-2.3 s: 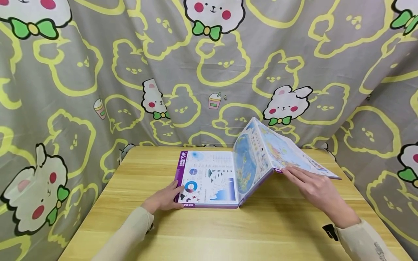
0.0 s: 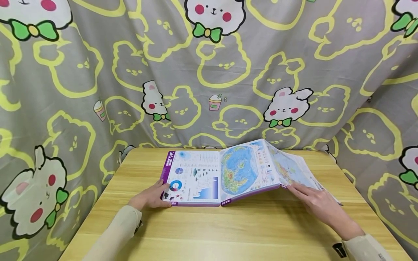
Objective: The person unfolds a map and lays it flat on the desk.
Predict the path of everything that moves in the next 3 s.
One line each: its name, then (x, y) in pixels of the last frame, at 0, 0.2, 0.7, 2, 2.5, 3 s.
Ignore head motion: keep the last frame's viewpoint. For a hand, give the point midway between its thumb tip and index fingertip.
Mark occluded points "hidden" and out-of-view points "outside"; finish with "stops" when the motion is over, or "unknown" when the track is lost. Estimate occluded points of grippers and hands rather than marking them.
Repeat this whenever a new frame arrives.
purple-edged folding world map: (248, 172) (246, 172) (243, 175) (242, 178) stops
right hand: (295, 194) (294, 196) (294, 199) (289, 208) stops

